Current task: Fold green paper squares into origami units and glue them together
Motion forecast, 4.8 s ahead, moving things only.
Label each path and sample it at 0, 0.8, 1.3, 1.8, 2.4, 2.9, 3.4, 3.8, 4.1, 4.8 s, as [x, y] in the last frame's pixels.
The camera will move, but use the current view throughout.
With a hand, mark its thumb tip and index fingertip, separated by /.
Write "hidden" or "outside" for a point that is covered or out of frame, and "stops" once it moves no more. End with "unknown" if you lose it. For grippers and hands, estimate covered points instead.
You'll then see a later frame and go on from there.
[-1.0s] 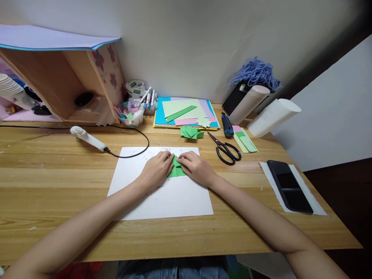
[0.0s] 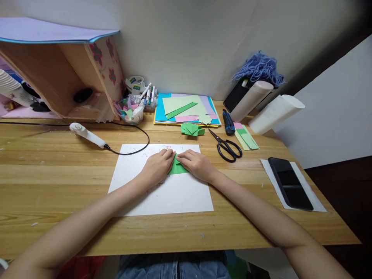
left hand: [173, 161]/[175, 156] [172, 162]/[175, 157] [172, 159]/[171, 149] [170, 158]/[163, 155] [168, 160]/[174, 157] [170, 163]/[175, 160] [167, 166]/[174, 160] [167, 174]/[173, 161] [168, 175]/[173, 163] [171, 163]/[165, 169]
right hand: [181, 162]/[177, 161] [185, 165]/[194, 170] [183, 166]/[179, 159] [183, 166]/[180, 162] [183, 166]/[180, 162] [183, 166]/[179, 162] [182, 166]/[177, 160] [182, 166]/[176, 161] [182, 166]/[175, 162] [177, 165]/[179, 164]

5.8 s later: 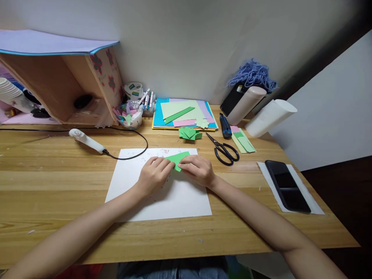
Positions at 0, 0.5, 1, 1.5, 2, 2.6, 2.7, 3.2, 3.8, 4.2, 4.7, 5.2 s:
left hand: [168, 168]/[172, 168] [170, 168]/[170, 170] [170, 165]/[167, 167] [169, 165]/[166, 167] [169, 165]/[167, 164] [169, 167]/[167, 167] [169, 167]/[166, 168] [165, 166]/[164, 166] [165, 168]/[176, 166] [171, 175]/[179, 168] [174, 168]/[179, 164] [172, 161]/[175, 164]
right hand: [182, 168]/[178, 169] [181, 165]/[181, 167] [178, 161]/[183, 163] [177, 161]/[184, 163] [180, 164]/[174, 163] [178, 168]/[174, 164] [178, 168]/[175, 164] [178, 168]/[175, 165] [181, 169]/[180, 172] [190, 167]/[189, 172] [181, 166]/[180, 167] [180, 162]/[177, 160]

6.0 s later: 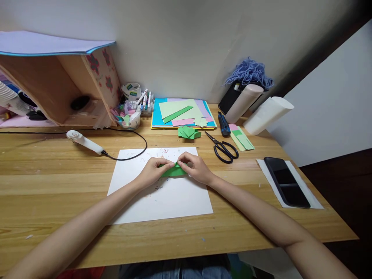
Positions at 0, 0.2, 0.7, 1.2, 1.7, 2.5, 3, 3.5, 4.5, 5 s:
left hand: [175, 164]/[176, 169] [175, 164]/[176, 170] [176, 169]/[177, 172] [170, 159]/[177, 158] [173, 163]/[173, 163] [175, 163]/[173, 167] [174, 165]/[175, 160] [174, 167]/[174, 157] [175, 165]/[173, 167] [175, 166]/[174, 169]

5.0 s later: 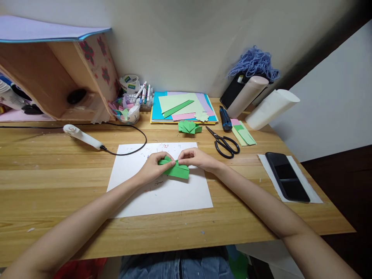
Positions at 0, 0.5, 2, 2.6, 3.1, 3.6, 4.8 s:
left hand: [175, 162]/[173, 165] [176, 163]/[175, 165] [174, 156]/[169, 164] [172, 153]/[171, 160] [173, 159]/[172, 163] [173, 161]/[172, 165] [177, 164]/[174, 169]

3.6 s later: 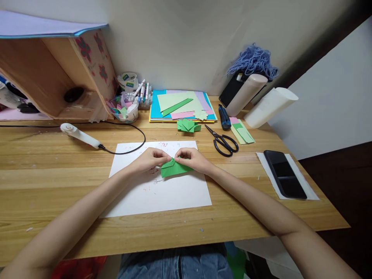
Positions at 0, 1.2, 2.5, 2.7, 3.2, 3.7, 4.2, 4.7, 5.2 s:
left hand: [172, 159]/[171, 164] [176, 163]/[173, 167] [175, 158]/[175, 160] [175, 157]/[174, 164] [174, 158]/[172, 164] [172, 153]/[173, 159] [172, 155]/[171, 158] [173, 156]/[172, 153] [173, 157]/[172, 152]
right hand: [175, 160]/[176, 161] [176, 160]/[176, 161] [179, 151]/[181, 153] [177, 155]/[180, 155] [179, 158]/[173, 155] [181, 157]/[170, 153] [176, 158]/[178, 159] stops

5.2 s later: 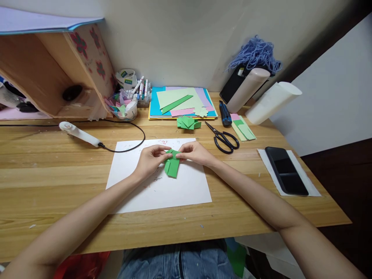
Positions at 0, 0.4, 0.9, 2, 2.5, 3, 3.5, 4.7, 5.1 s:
green origami paper: [172, 164] [173, 164] [172, 163] [173, 165] [173, 166] [172, 164] [171, 164] [174, 154] [173, 156]
left hand: [173, 155]/[171, 150] [173, 154]/[171, 149] [172, 155]/[171, 147] [173, 155]/[171, 142] [173, 156]/[171, 143] [171, 154]/[170, 142] [170, 153]/[169, 141] [176, 154]/[177, 158] [175, 154]/[178, 156]
right hand: [176, 157]/[178, 158] [175, 157]/[180, 159] [175, 158]/[178, 158] [176, 151]/[178, 156] [174, 158]/[179, 160] [175, 153]/[175, 156] [177, 151]/[176, 153] [181, 148]/[175, 145] [180, 153]/[171, 149]

